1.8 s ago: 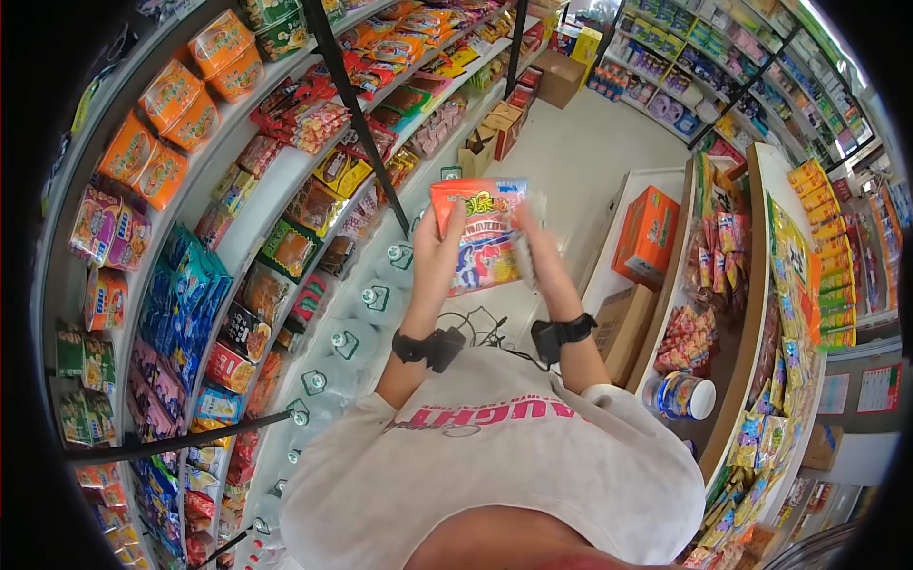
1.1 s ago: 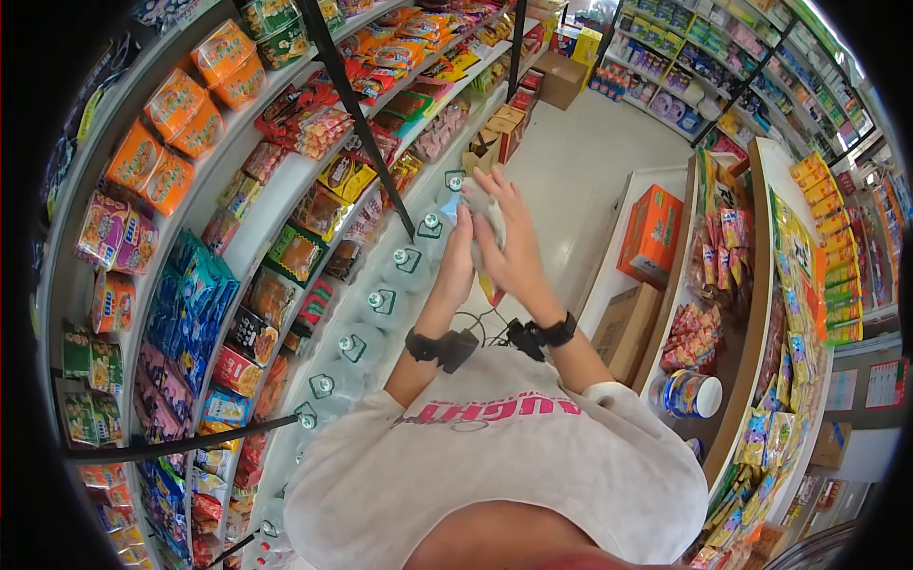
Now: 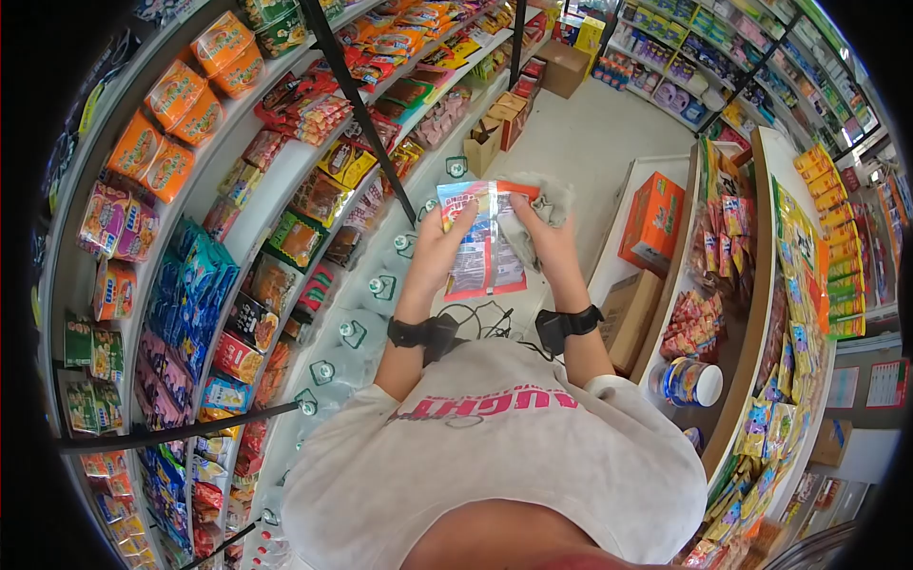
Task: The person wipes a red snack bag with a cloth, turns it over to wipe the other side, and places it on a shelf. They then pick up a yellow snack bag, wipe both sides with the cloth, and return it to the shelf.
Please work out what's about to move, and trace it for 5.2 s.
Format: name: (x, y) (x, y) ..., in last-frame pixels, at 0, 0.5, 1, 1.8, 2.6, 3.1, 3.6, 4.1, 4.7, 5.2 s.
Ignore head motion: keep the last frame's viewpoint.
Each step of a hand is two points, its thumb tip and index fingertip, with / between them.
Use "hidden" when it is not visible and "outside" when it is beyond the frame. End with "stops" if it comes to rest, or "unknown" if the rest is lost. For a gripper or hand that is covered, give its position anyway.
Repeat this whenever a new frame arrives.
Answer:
red snack bag: (486, 237) (518, 192) (457, 196) (570, 204) (599, 235) (556, 223) (613, 231) (685, 365) (699, 393) (637, 301)
grey cleaning cloth: (539, 221) (556, 230) (520, 228) (629, 248) (658, 244) (592, 258) (631, 291) (669, 443) (668, 458) (657, 377)
left hand: (471, 206)/(476, 199) (477, 197)/(449, 163) (421, 178)/(460, 164) (588, 233)/(583, 218) (587, 241)/(592, 232) (537, 200)/(545, 207) (609, 235)/(618, 228) (689, 388)/(697, 379) (709, 402)/(714, 391) (645, 299)/(650, 287)
right hand: (519, 198)/(518, 188) (525, 215)/(526, 197) (502, 240)/(503, 196) (625, 224)/(613, 226) (662, 219)/(659, 215) (584, 237)/(585, 241) (621, 269)/(621, 265) (689, 430)/(688, 423) (697, 449)/(696, 439) (679, 381)/(669, 369)

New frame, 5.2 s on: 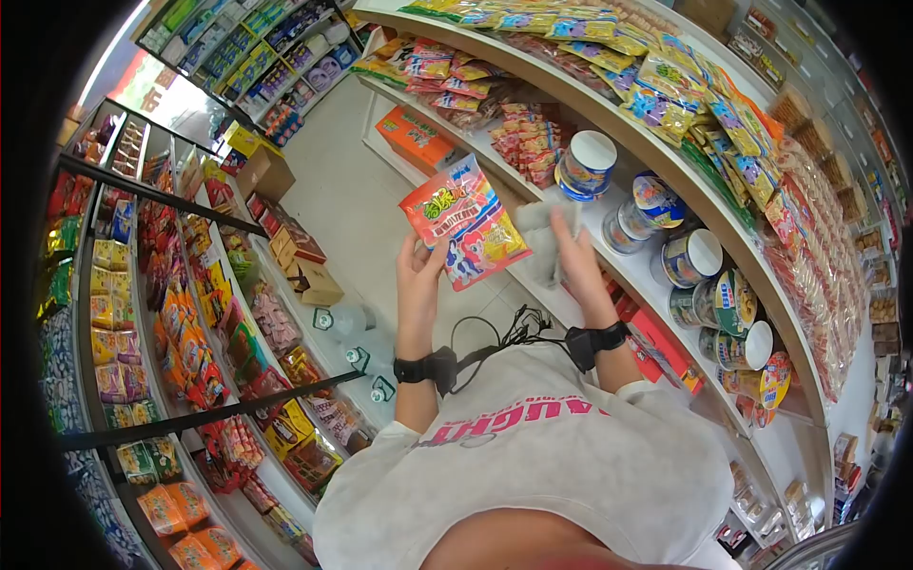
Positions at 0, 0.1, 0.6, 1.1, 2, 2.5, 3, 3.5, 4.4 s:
red snack bag: (464, 222) (448, 236) (398, 240) (406, 147) (430, 67) (430, 67) (430, 67) hidden hidden
grey cleaning cloth: (542, 237) (509, 259) (421, 270) (421, 153) (438, 81) (356, 195) (410, 237) (545, 209) (479, 306)
left hand: (443, 240)/(436, 224) (421, 254)/(418, 241) (364, 280)/(370, 276) (373, 153)/(380, 157) (379, 104)/(390, 105) (350, 226)/(354, 225) (346, 285)/(353, 280) (394, 222)/(400, 220) (366, 314)/(369, 310)
right hand: (555, 214)/(540, 216) (495, 242)/(488, 240) (392, 269)/(398, 263) (406, 142)/(407, 146) (447, 63)/(444, 67) (344, 197)/(351, 204) (403, 234)/(404, 249) (550, 198)/(543, 192) (475, 297)/(470, 284)

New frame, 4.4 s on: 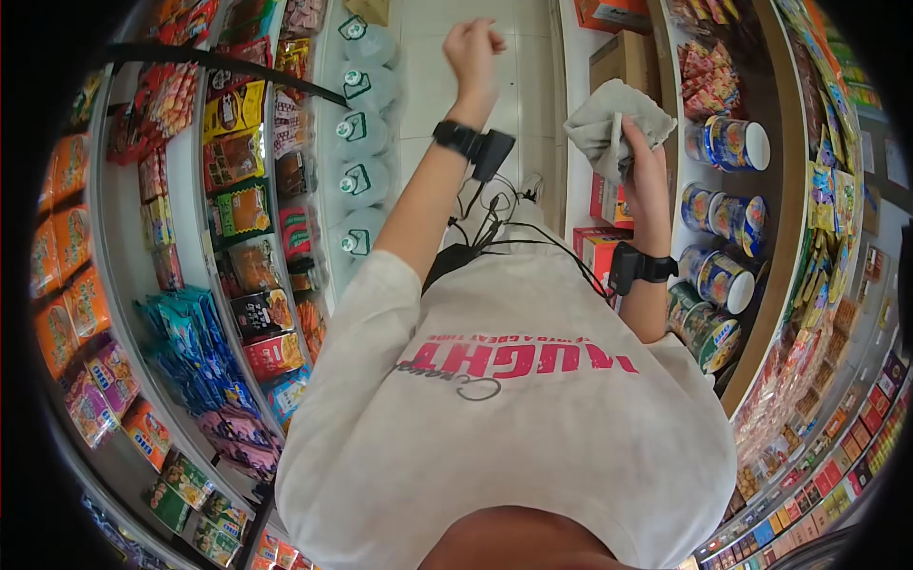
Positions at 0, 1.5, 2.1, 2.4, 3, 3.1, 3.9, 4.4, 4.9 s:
grey cleaning cloth: (616, 128) (206, 168) (141, 251) (160, 245) (149, 241) (146, 262) (167, 225) (202, 117) (342, 11)
yellow snack bag: hidden hidden hidden hidden hidden (145, 282) (168, 233) (172, 167) (260, 54)
left hand: (482, 23)/(487, 23) (185, 280)/(191, 269) (173, 284)/(173, 275) (166, 291)/(166, 280) (167, 283)/(169, 264) (163, 287)/(165, 264) (167, 245)/(166, 220) (165, 180)/(178, 161) (291, 70)/(280, 66)
right hand: (629, 118)/(625, 104) (198, 168)/(210, 171) (140, 254)/(133, 250) (159, 251)/(148, 249) (151, 231)/(137, 246) (152, 243)/(137, 271) (180, 232)/(154, 220) (190, 145)/(198, 137) (314, 7)/(307, 23)

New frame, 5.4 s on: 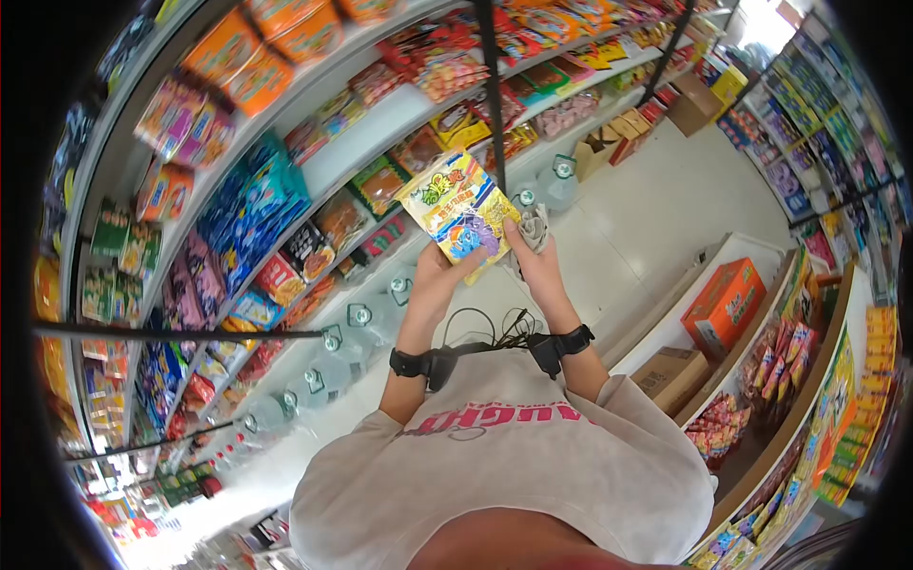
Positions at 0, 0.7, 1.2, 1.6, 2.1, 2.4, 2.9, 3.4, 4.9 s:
grey cleaning cloth: (529, 232) (482, 278) (446, 311) (557, 280) (527, 289) (591, 245) (559, 277) (533, 295) (513, 322)
yellow snack bag: (461, 211) (388, 267) (454, 247) (523, 272) (541, 271) (541, 293) (517, 288) (482, 264) (562, 300)
left hand: (476, 249)/(469, 226) (370, 272)/(384, 254) (415, 243)/(454, 234) (508, 271)/(519, 246) (531, 287)/(537, 261) (531, 272)/(545, 263) (498, 257)/(533, 251) (444, 241)/(485, 228) (489, 284)/(522, 268)
right hand: (509, 225)/(504, 228) (464, 272)/(469, 273) (462, 341)/(449, 292) (541, 308)/(564, 259) (526, 307)/(528, 264) (575, 259)/(575, 234) (544, 300)/(566, 255) (533, 321)/(546, 283) (507, 339)/(511, 299)

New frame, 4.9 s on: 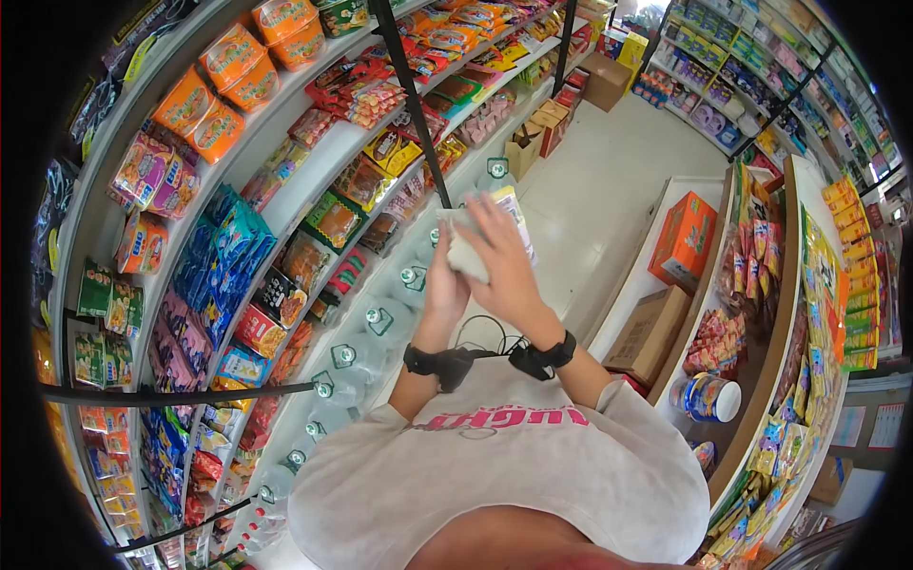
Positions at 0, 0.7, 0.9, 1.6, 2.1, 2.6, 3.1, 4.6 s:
grey cleaning cloth: (466, 248) (540, 214) (539, 218) (469, 248) (504, 255) (524, 247) (489, 254) (483, 215)
yellow snack bag: (506, 228) (497, 255) (489, 242) (447, 229) (439, 225) (421, 221) (427, 226) (442, 225)
left hand: (440, 229)/(465, 213) (478, 227)/(485, 217) (461, 218)/(466, 204) (461, 219)/(462, 208) (413, 216)/(431, 199) (383, 222)/(410, 203) (410, 232)/(429, 221) (447, 272)/(435, 236)
right hand: (467, 268)/(458, 224) (523, 213)/(524, 202) (515, 224)/(517, 215) (503, 276)/(479, 230) (491, 250)/(488, 247) (521, 226)/(514, 232) (468, 235)/(470, 240) (466, 211)/(471, 191)

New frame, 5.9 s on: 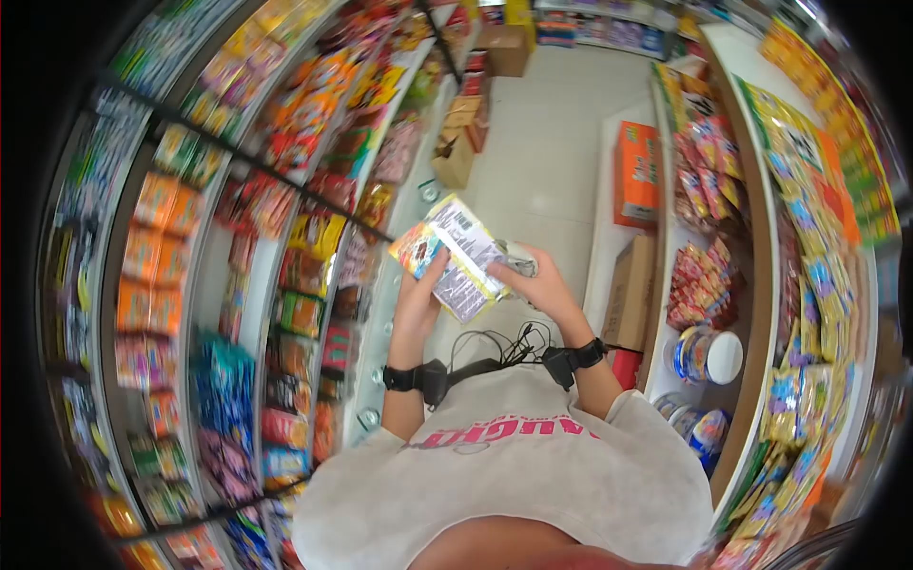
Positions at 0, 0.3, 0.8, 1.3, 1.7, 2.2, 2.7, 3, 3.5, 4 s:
grey cleaning cloth: (516, 265) (551, 231) (543, 164) (667, 233) (767, 293) (769, 263) (682, 238) (560, 189) (484, 188) (431, 245)
yellow snack bag: (452, 258) (550, 205) (503, 148) (666, 168) (792, 238) (824, 203) (796, 162) hidden hidden hidden
left hand: (439, 252)/(440, 236) (495, 226)/(491, 219) (487, 146)/(507, 152) (633, 173)/(645, 164) (741, 215)/(756, 209) (802, 185)/(812, 170) (611, 148)/(624, 155) (465, 140)/(478, 144) (374, 174)/(387, 172) (304, 267)/(314, 262)
right hand: (489, 266)/(492, 261) (540, 239)/(557, 223) (521, 171)/(545, 155) (659, 210)/(667, 208) (763, 269)/(771, 266) (780, 258)/(775, 254) (688, 229)/(687, 226) (560, 179)/(558, 183) (478, 176)/(481, 175) (422, 227)/(425, 229)

